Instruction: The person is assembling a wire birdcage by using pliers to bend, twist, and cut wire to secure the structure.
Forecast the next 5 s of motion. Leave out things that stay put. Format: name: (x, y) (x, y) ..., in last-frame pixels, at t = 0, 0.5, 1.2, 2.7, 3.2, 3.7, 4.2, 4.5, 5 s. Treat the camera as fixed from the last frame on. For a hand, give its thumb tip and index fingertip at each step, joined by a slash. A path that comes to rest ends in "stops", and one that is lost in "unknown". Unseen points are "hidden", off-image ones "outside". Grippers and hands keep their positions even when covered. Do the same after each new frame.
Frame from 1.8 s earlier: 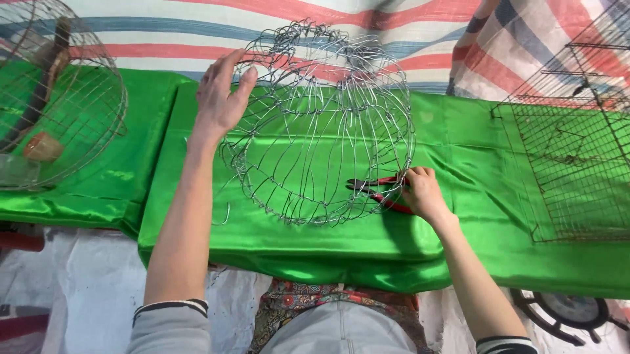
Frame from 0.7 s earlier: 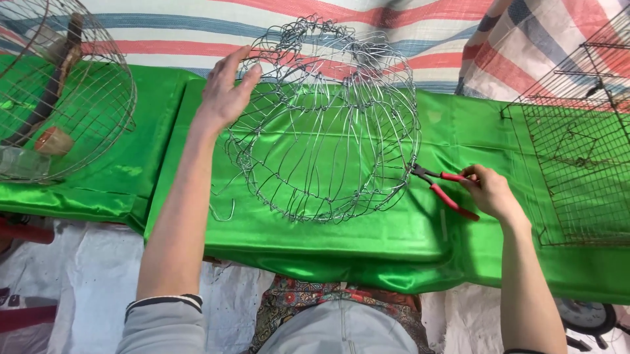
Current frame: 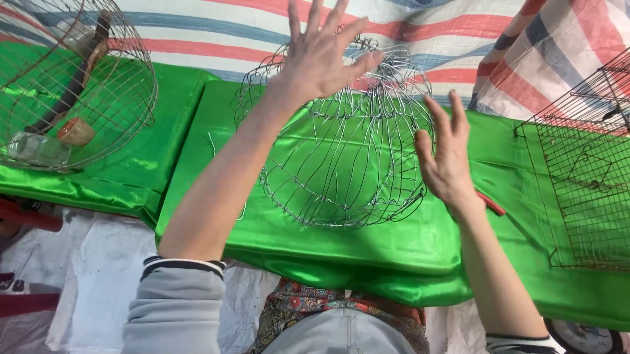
round silver wire birdcage frame: (337, 131) (336, 127) (339, 125) (346, 128) (346, 127) (346, 127) (336, 128) (338, 128) (342, 107)
left hand: (383, 55)/(369, 18) (373, 66)/(359, 24) (373, 64)/(358, 17) (285, 44)/(285, 65) (277, 37)/(269, 28) (249, 87)/(241, 83) (266, 114)/(262, 103) (268, 113)/(263, 111) (276, 56)/(269, 51)
right hand: (420, 131)/(425, 98) (433, 186)/(447, 155) (449, 181)/(450, 156) (400, 211)/(394, 209) (412, 216)/(405, 199) (434, 68)/(434, 65) (380, 54)/(390, 78) (376, 61)/(385, 77) (399, 42)/(412, 58)

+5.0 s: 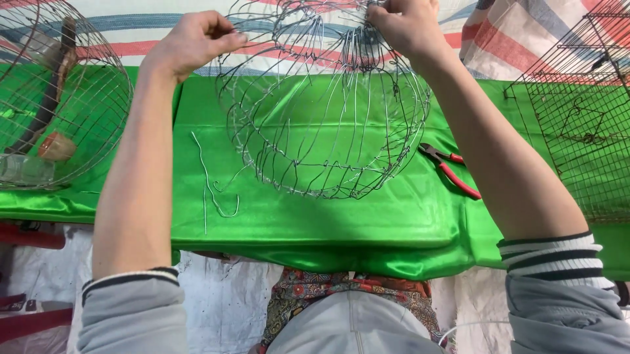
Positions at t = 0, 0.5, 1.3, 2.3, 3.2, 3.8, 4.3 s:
round silver wire birdcage frame: (323, 88) (333, 87) (345, 96) (340, 92) stops
left hand: (245, 42)/(238, 38) (265, 37)/(258, 36) (320, 206)/(318, 198) (318, 192)/(320, 181) (317, 189)/(322, 187) (312, 198)/(316, 181) (365, 185)/(367, 170)
right hand: (373, 11)/(389, 27) (374, 16)/(386, 41) (409, 180)/(409, 182) (369, 187)/(365, 183) (366, 186)/(363, 182) (370, 189)/(364, 172) (410, 160)/(400, 158)

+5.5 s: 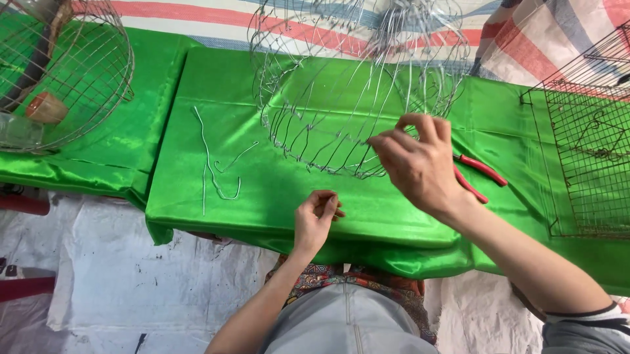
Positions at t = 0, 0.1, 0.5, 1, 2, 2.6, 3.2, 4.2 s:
round silver wire birdcage frame: (358, 69) (357, 60) (352, 30) (349, 32) (350, 43) (349, 43) (348, 49) (351, 71)
left hand: (336, 201)/(337, 198) (342, 191)/(341, 183) (342, 163)/(335, 166) (343, 146)/(349, 134) (345, 158)/(352, 157) (320, 149)/(341, 156) (324, 159)/(344, 165) (323, 169)/(334, 161)
right hand: (378, 140)/(374, 146) (381, 124)/(377, 129) (370, 62)/(370, 57) (364, 51)/(365, 52) (365, 66)/(364, 65) (357, 84)/(359, 79) (358, 81)/(356, 82) (354, 149)/(358, 145)

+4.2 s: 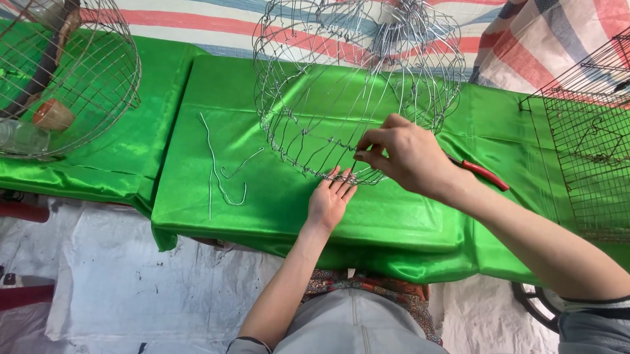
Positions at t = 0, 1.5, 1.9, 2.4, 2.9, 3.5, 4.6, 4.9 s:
red-handled pliers: (467, 168) (467, 168) (467, 168) (467, 168) (467, 168) (459, 170) (483, 159) (480, 173)
left hand: (328, 174)/(339, 166) (351, 194)/(353, 189) (347, 194)/(349, 189) (359, 198)/(359, 179) (357, 176)/(366, 175) (359, 179)/(364, 174) (358, 182)/(363, 173) (360, 180)/(364, 165)
right hand: (362, 154)/(366, 150) (366, 170)/(368, 171) (367, 171)/(375, 172) (372, 169)/(378, 173) (421, 145)/(414, 138) (462, 199)/(468, 184) (482, 184)/(491, 172) (488, 190)/(491, 198)

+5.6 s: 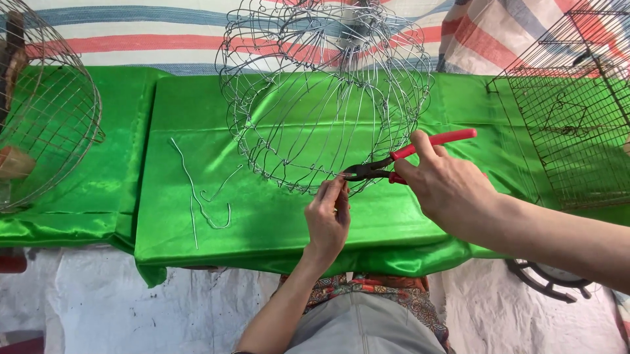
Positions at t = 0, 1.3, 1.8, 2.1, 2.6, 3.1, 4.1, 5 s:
left hand: (345, 191)/(343, 174) (338, 189)/(347, 180) stops
right hand: (428, 182)/(407, 173) (409, 171)/(404, 162) (404, 172)/(405, 164) (406, 173)/(403, 163) (407, 173)/(402, 163) (405, 170)/(401, 160) (406, 173)/(402, 165) (411, 176)/(396, 160)

